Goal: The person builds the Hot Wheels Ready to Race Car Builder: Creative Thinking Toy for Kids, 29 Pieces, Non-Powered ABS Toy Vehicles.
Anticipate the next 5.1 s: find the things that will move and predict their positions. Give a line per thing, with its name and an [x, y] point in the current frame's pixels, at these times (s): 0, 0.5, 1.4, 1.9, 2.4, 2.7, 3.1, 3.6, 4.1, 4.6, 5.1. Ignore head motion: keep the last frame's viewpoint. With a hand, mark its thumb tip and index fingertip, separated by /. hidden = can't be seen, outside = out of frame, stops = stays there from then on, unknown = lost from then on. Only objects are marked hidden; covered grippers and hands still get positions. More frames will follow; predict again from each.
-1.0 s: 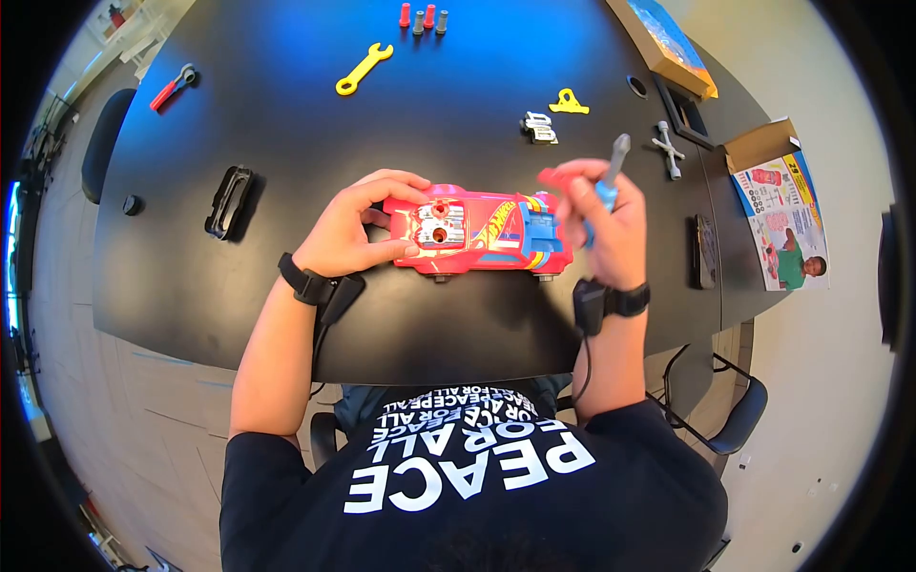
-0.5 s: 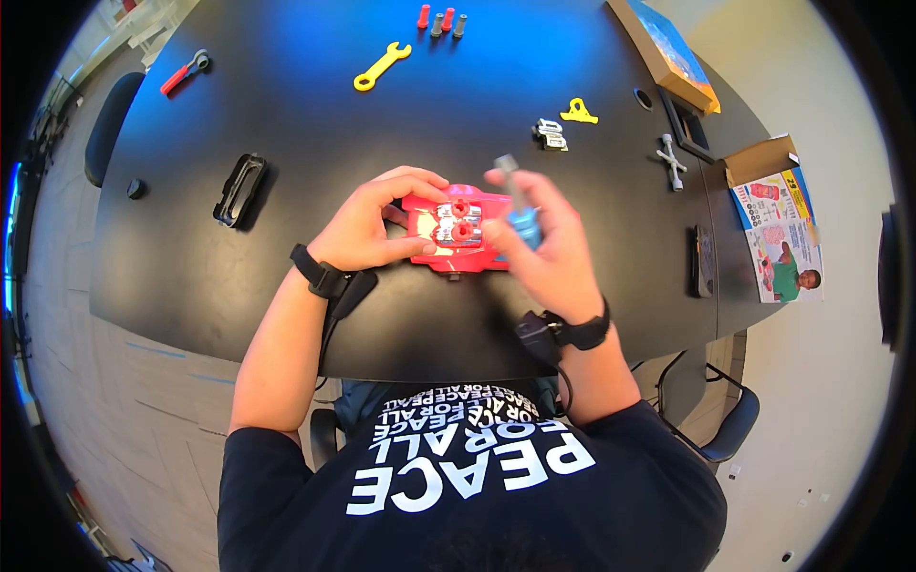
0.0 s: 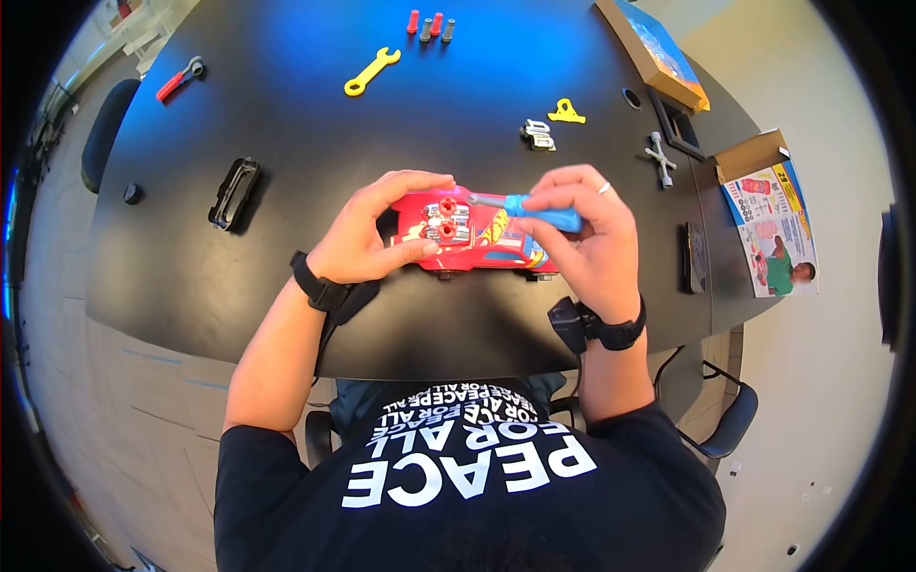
red toy car: [482, 233] [479, 233] [477, 244] [471, 244] [471, 251] [476, 251] stops
blue toy screwdriver: [530, 210] [475, 169] [482, 176] [459, 188] [480, 195] [468, 208] [475, 208] [473, 212] [473, 205] [489, 203] [487, 200]
left hand: [435, 246]/[446, 178] [439, 231]/[450, 189] [445, 204]/[457, 182] [437, 208]/[443, 189] [451, 226]/[464, 206] [440, 225]/[451, 211] [461, 240]/[459, 206] [442, 211]/[464, 191] [465, 226]/[495, 184] [452, 237]/[523, 137] [462, 221]/[513, 153]
right hand: [525, 220]/[527, 193] [475, 173]/[463, 131] [449, 201]/[460, 153] [451, 205]/[444, 161] [453, 212]/[463, 172] [464, 228]/[438, 190] [473, 207]/[465, 178] [459, 247]/[460, 194] [464, 227]/[473, 192] [451, 231]/[475, 196] [469, 219]/[467, 185]

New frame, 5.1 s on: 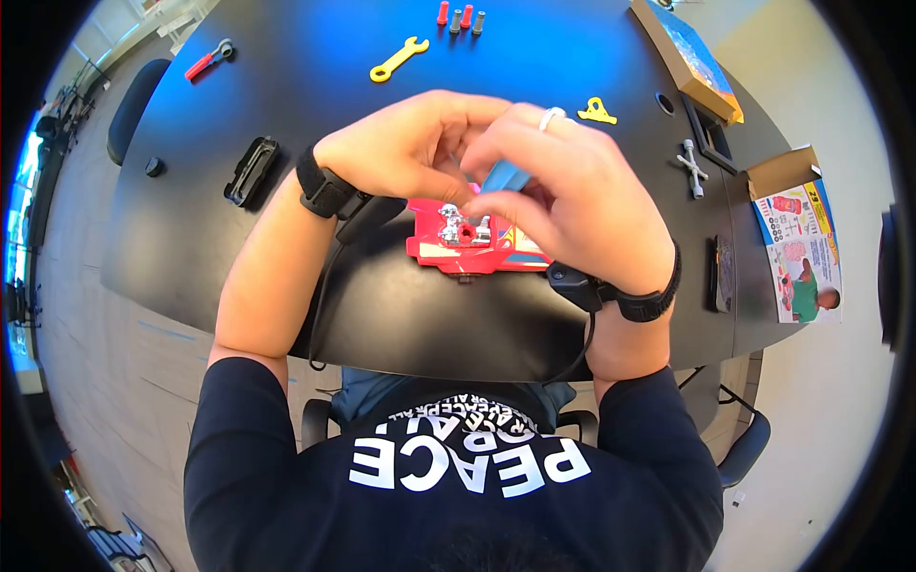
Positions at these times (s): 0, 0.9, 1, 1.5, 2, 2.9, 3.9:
red toy car: [491, 239] [488, 243] [488, 242] [485, 228] [494, 218] [464, 166] [489, 197]
blue toy screwdriver: [499, 182] [494, 176] [482, 184] [509, 154] [729, 161] [562, 125] [614, 177]
silver exhaust pipe piece: [569, 127] [569, 127] [569, 127] [569, 127] [569, 127] [533, 129] [536, 197]
left hand: [475, 207]/[533, 139] [465, 189]/[517, 136] [466, 195]/[519, 140] [447, 198]/[493, 147] [438, 218]/[482, 172] [442, 182]/[473, 127] [466, 215]/[497, 151]
right hand: [479, 203]/[477, 163] [462, 183]/[475, 150] [472, 199]/[475, 169] [508, 170]/[490, 113] [729, 137]/[736, 94] [547, 138]/[548, 125] [615, 162]/[616, 149]

